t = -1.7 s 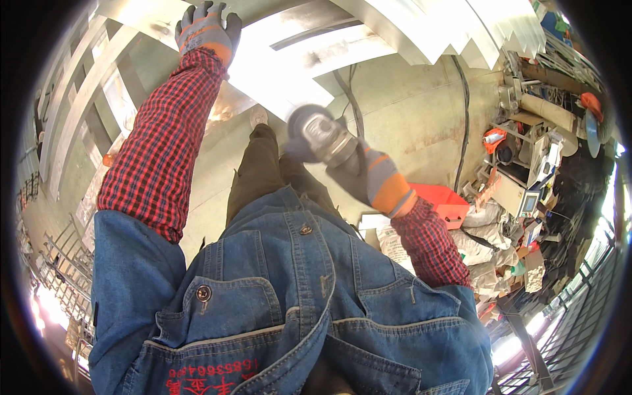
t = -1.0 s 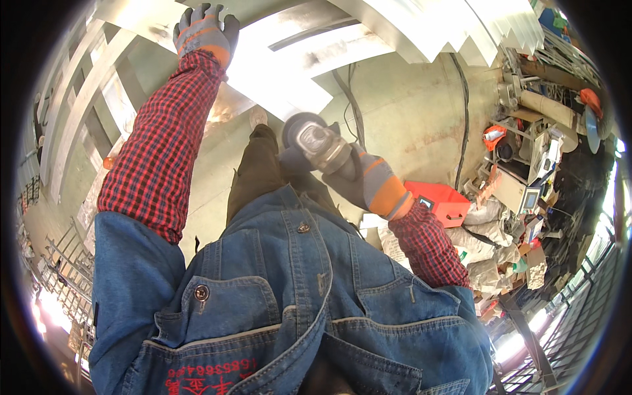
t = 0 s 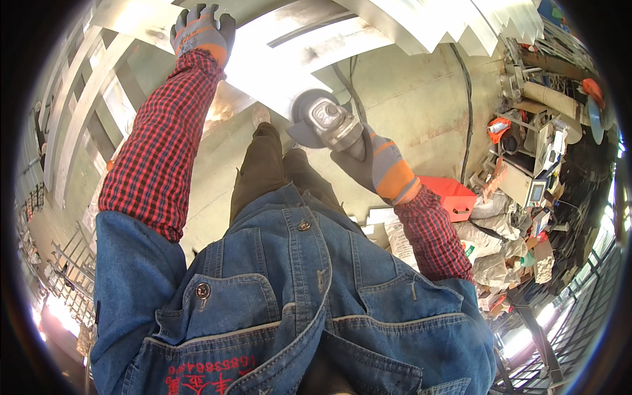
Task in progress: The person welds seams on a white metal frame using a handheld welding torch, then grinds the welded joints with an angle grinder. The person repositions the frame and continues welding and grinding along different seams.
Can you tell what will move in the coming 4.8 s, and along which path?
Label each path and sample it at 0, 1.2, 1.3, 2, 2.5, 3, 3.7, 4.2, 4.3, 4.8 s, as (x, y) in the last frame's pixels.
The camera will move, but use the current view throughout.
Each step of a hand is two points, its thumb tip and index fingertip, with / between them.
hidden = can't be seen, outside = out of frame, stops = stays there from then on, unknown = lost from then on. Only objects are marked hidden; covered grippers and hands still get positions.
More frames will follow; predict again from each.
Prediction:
angle grinder: (339, 129) (345, 119) (338, 132) (310, 178) (312, 186) (321, 162) (338, 121) (327, 197) (340, 200) (311, 199)
silver rectangular metal tube: (205, 35) (204, 36) (205, 36) (210, 38) (210, 35) (206, 36) (206, 37) (198, 53) (194, 59) (183, 76)
left hand: (224, 17)/(210, 6) (222, 17)/(209, 5) (223, 17)/(210, 6) (225, 18)/(216, 8) (233, 15)/(223, 7) (227, 20)/(217, 12) (223, 23)/(211, 13) (206, 33)/(203, 24) (193, 47)/(193, 39) (182, 78)/(173, 66)
right hand: (333, 154)/(346, 133) (341, 146)/(353, 122) (335, 157)/(348, 133) (308, 202)/(324, 183) (304, 213)/(326, 195) (315, 187)/(333, 172) (332, 154)/(345, 134) (322, 222)/(335, 202) (331, 222)/(345, 203) (300, 223)/(321, 206)

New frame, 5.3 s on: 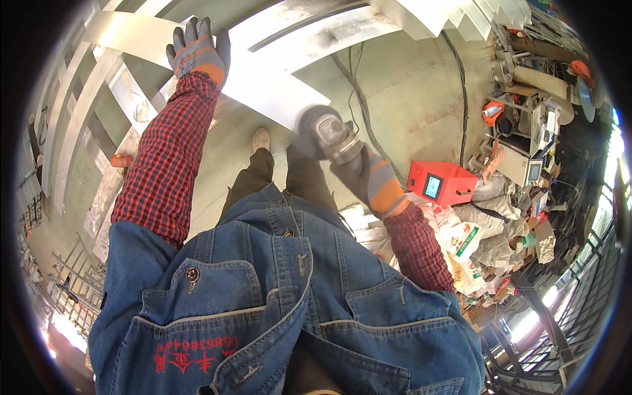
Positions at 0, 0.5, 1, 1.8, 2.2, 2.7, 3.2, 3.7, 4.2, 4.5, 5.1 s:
angle grinder: (339, 141) (337, 138) (333, 140) (325, 159) (324, 146) (329, 138) (326, 141) (309, 171) (298, 171) (297, 175) (304, 169)
silver rectangular metal tube: (201, 54) (199, 56) (200, 55) (199, 55) (200, 57) (199, 57) (201, 57) (202, 59) (199, 62) (196, 68) (193, 71)
left hand: (223, 33)/(203, 18) (222, 34)/(202, 18) (222, 33)/(202, 18) (220, 33)/(202, 18) (220, 34)/(202, 17) (220, 34)/(201, 19) (218, 32)/(201, 19) (217, 32)/(200, 20) (213, 34)/(198, 23) (207, 39)/(194, 29) (200, 44)/(191, 36)
right hand: (331, 168)/(350, 156) (328, 165)/(345, 152) (328, 166)/(346, 151) (322, 179)/(338, 158) (320, 172)/(341, 155) (323, 162)/(342, 150) (325, 165)/(339, 148) (308, 193)/(324, 174) (321, 194)/(321, 170) (315, 199)/(320, 175) (326, 191)/(330, 165)

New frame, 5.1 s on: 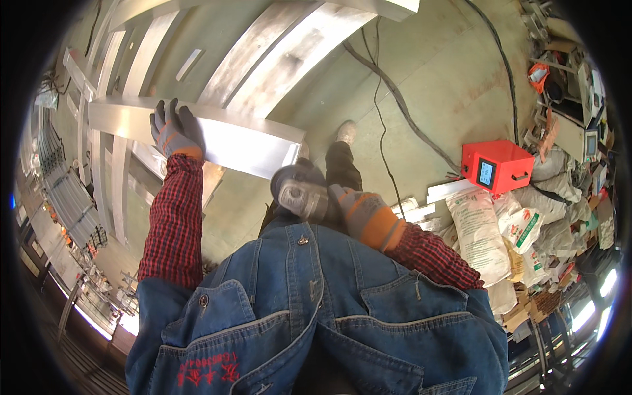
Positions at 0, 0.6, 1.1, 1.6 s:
angle grinder: (308, 200) (318, 200) (356, 226) (323, 212)
silver rectangular metal tube: (189, 130) (188, 113) (177, 114) (175, 135)
left hand: (183, 107)/(174, 99) (204, 84)/(175, 82) (189, 94)/(167, 89) (166, 138)/(152, 136)
right hand: (333, 220)/(335, 192) (320, 226)/(335, 201) (346, 248)/(358, 228) (319, 238)/(331, 214)

